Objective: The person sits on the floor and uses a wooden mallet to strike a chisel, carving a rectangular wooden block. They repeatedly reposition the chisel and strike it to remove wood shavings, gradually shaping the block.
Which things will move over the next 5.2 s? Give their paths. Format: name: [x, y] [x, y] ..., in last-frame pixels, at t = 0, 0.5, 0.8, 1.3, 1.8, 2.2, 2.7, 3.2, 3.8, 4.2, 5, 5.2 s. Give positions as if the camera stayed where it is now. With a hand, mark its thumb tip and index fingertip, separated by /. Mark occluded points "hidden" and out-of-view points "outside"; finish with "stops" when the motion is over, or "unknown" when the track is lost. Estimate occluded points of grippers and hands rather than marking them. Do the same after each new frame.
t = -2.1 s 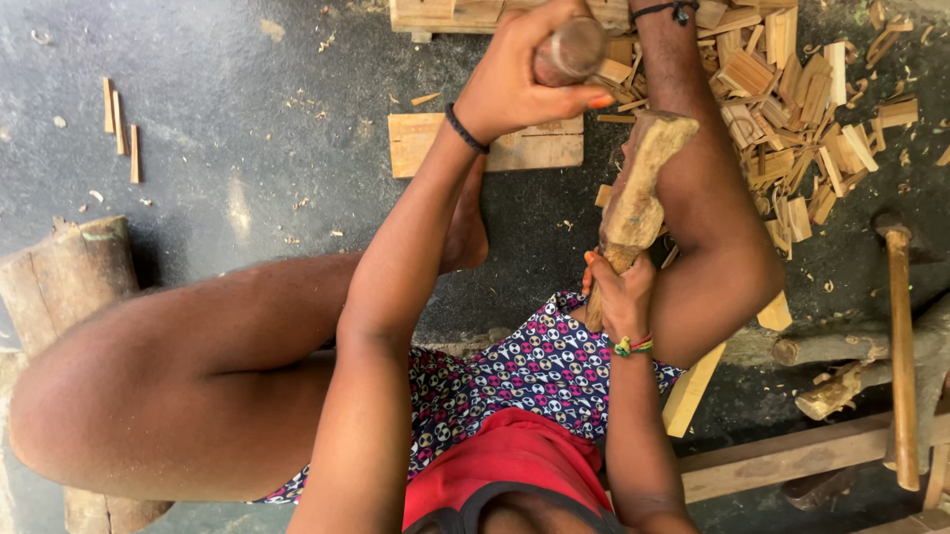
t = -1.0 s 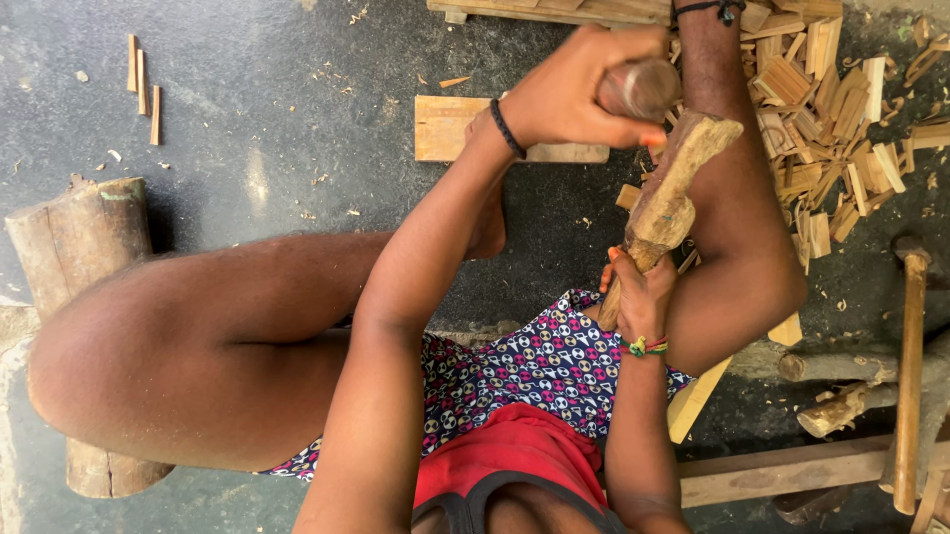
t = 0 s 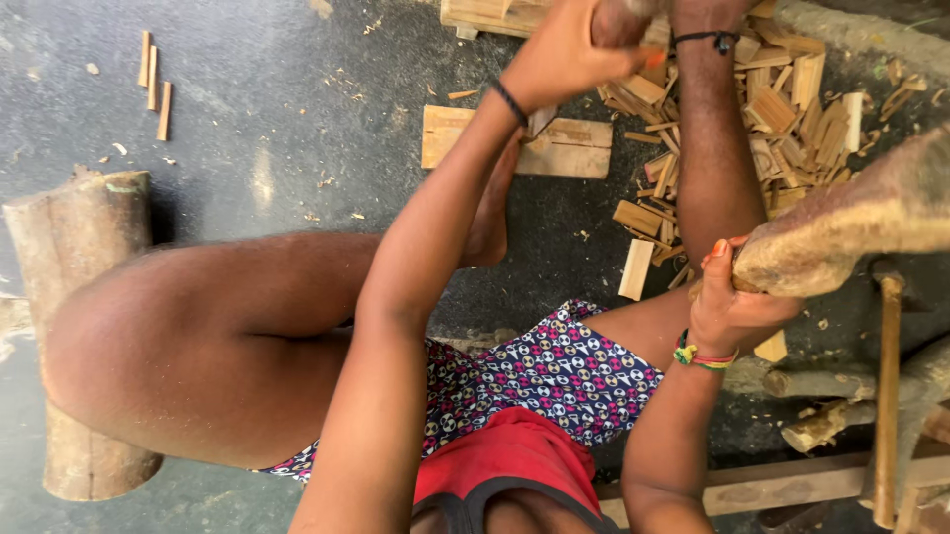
chisel with round wooden handle: [615, 27] [656, 49] [650, 94] [650, 55] [648, 87] [615, 82] [620, 82] [625, 82] [620, 72] [621, 53] [628, 71] [626, 68]
rough wooden mallet: [839, 230] [873, 251] [894, 252] [887, 266] [915, 196] [753, 129] [709, 136] [840, 164] [796, 177] [801, 174] [882, 182] [944, 270]
left hand: [651, 54]/[642, 3] [658, 93]/[676, 58] [651, 134]/[658, 88] [660, 101]/[670, 51] [650, 131]/[656, 79] [632, 121]/[652, 45] [611, 142]/[626, 105] [639, 128]/[646, 85] [635, 111]/[631, 77] [643, 94]/[645, 51] [637, 118]/[640, 77] [639, 116]/[645, 72]
right hand: [728, 236]/[739, 246] [776, 243]/[817, 234] [821, 235]/[883, 224] outside/[918, 259] [806, 201]/[885, 187] [750, 212]/[811, 193] [714, 205]/[771, 169] [715, 230]/[733, 231] [694, 233]/[713, 235] [697, 233]/[715, 235] [752, 227]/[790, 225] [860, 225]/[910, 220]

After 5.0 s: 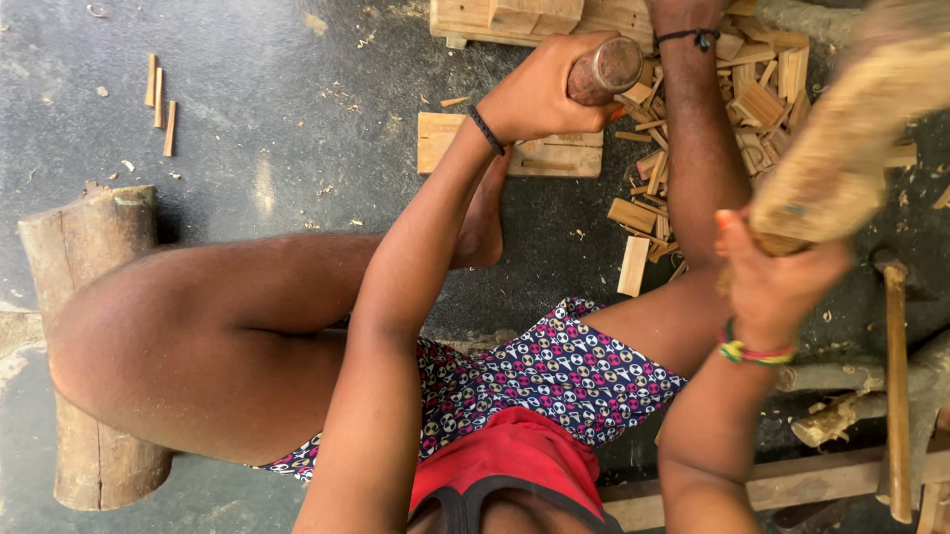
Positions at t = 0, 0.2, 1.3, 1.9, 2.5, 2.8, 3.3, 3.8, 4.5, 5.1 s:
chisel with round wooden handle: [603, 73] [600, 69] [497, 39] [477, 33] [502, 46] [527, 60] [537, 74] [525, 70] [570, 76] [618, 79]
rough wooden mallet: [839, 148] [900, 220] [601, 123] [628, 111] [628, 111] [628, 111] [628, 111] [628, 111] [621, 107] [621, 136]
left hand: [614, 115]/[615, 77] [616, 113]/[618, 72] [549, 69]/[534, 56] [535, 51]/[516, 37] [547, 57]/[520, 40] [563, 71]/[541, 45] [555, 95]/[543, 53] [557, 84]/[535, 57] [599, 106]/[573, 80] [622, 115]/[621, 76]
right hand: [732, 212]/[768, 207] [829, 197]/[876, 189] [599, 186]/[630, 167] [525, 138]/[533, 108] [503, 130]/[504, 118] [500, 130]/[506, 124] [498, 129]/[502, 119] [498, 134]/[505, 126] [631, 118]/[642, 111] [586, 159]/[647, 131]

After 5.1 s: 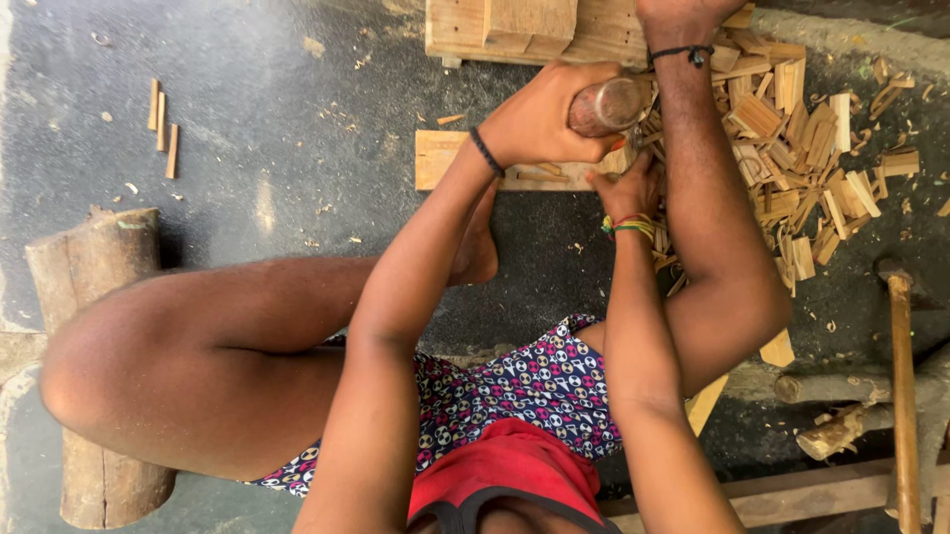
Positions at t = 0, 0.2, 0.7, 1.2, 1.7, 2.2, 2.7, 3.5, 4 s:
chisel with round wooden handle: [604, 108] [596, 100] [601, 107] [603, 106] [603, 90] [591, 101] [588, 100] [582, 97] [565, 123]
rough wooden mallet: [620, 156] [624, 149] [748, 118] [882, 181] [886, 207] [731, 135] [669, 137] [826, 127] [697, 131]
left hand: [610, 144]/[607, 105] [599, 143]/[597, 104] [620, 156]/[610, 106] [606, 135]/[615, 91] [614, 131]/[618, 78] [610, 138]/[603, 89] [593, 145]/[595, 92] [601, 132]/[591, 57] [581, 157]/[581, 113]
right hand: [588, 177]/[649, 148] [592, 177]/[648, 152] [662, 176]/[725, 140] [772, 199]/[897, 169] [782, 221]/[938, 188] [686, 211]/[831, 131] [667, 193]/[789, 106] [715, 189]/[846, 115] [674, 198]/[791, 131]

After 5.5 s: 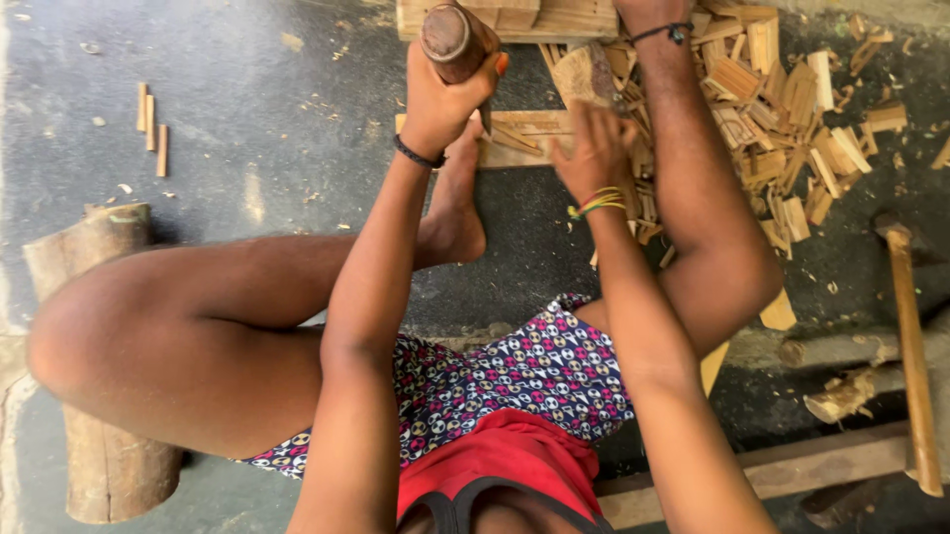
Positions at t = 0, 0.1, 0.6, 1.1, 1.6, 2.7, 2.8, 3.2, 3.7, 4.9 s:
chisel with round wooden handle: [454, 47] [461, 49] [450, 47] [472, 53] [481, 54] [506, 71] [516, 80] [507, 77] [534, 87] [494, 81]
rough wooden mallet: [589, 89] [589, 89] [589, 89] [589, 89] [589, 89] [589, 89] [589, 89] [615, 115] [578, 127] [571, 154]
bunch of thin wooden sticks: [515, 141] [512, 139] [533, 206] [506, 203] [560, 222] [551, 236] [541, 254] [527, 278] stops
left hand: [502, 63]/[488, 61] [510, 64]/[492, 57] [507, 52]/[488, 44] [527, 55]/[504, 55] [530, 56]/[516, 48] [550, 88]/[530, 74] [556, 96]/[537, 79] [548, 93]/[532, 79] [568, 104]/[547, 84] [536, 89]/[523, 73]
right hand: [555, 137]/[579, 96] [520, 151]/[537, 108] [540, 210]/[541, 189] [508, 211]/[502, 195] [571, 212]/[594, 195] [557, 202]/[576, 194] [534, 220]/[552, 209] [598, 169]/[633, 150] [574, 204]/[600, 178] [624, 87]/[638, 64]

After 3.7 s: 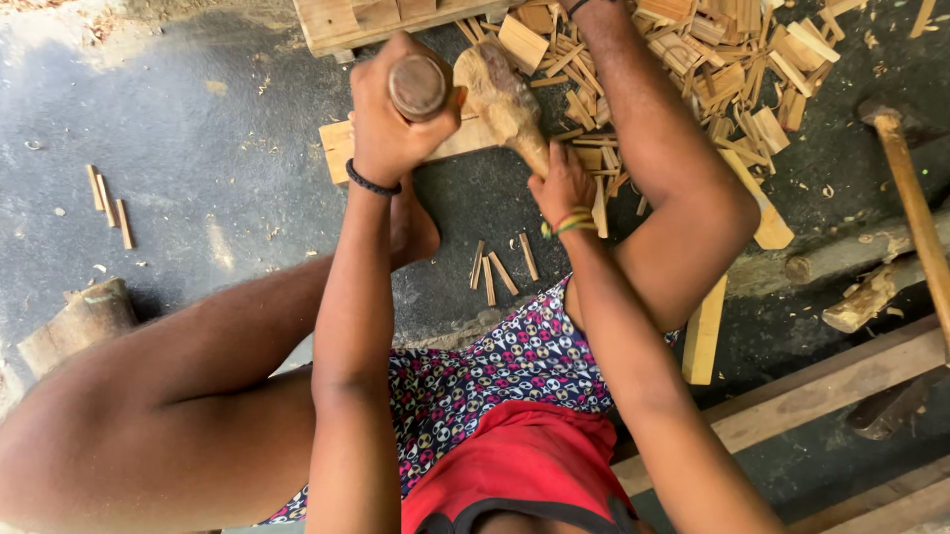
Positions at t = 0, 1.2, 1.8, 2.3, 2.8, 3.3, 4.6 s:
chisel with round wooden handle: [419, 88] [380, 90] [331, 84] [330, 69] [351, 68] [396, 65] [389, 22]
rough wooden mallet: [505, 104] [499, 136] [499, 136] [499, 136] [499, 136] [499, 136] [590, 74]
small rectangular wood block: [522, 42] [522, 42] outside hidden hidden hidden hidden
left hand: [460, 94]/[430, 80] [428, 86]/[407, 74] [385, 70]/[360, 60] [381, 58]/[346, 49] [393, 64]/[361, 46] [433, 63]/[397, 51] [432, 14]/[405, 2]
right hand: [533, 178]/[552, 145] [551, 45]/[558, 17] [533, 26]/[539, 13] [421, 110]/[432, 111] [422, 123]/[427, 117] [541, 99]/[543, 94] [565, 136]/[583, 105]

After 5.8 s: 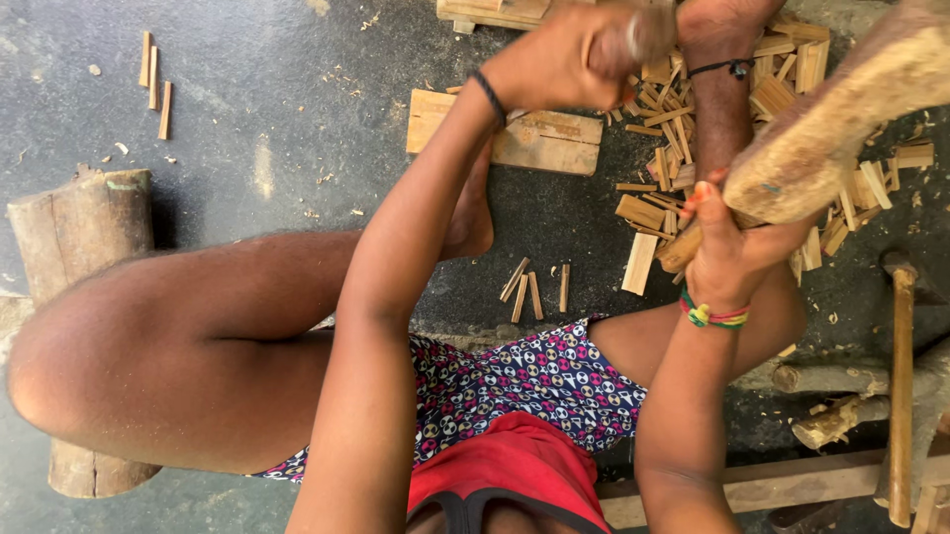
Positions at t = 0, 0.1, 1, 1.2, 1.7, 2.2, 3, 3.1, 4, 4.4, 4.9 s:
chisel with round wooden handle: [623, 44] [617, 72] [573, 56] [598, 52] [593, 46] [576, 85] [583, 61] [585, 64] [583, 9] [584, 21] hidden
rough wooden mallet: [816, 141] [828, 141] [697, 85] [947, 99] [933, 79] [691, 80] [805, 92] [797, 91] [815, 93] [882, 109] [650, 70]
left hand: [626, 100]/[642, 54] [615, 117]/[634, 67] [597, 93]/[615, 31] [609, 98]/[615, 53] [607, 91]/[612, 44] [587, 124]/[596, 86] [598, 99]/[597, 60] [601, 102]/[601, 57] [602, 55]/[601, 10] [600, 75]/[600, 30] [598, 81]/outside
right hand: [709, 182]/[796, 156] [717, 182]/[804, 158] [696, 148]/[829, 44] [758, 157]/outside [770, 153]/outside [690, 161]/[796, 42] [707, 175]/[831, 108] [704, 174]/[825, 107] [716, 176]/[858, 88] [752, 189]/[920, 107] [690, 144]/[788, 20]

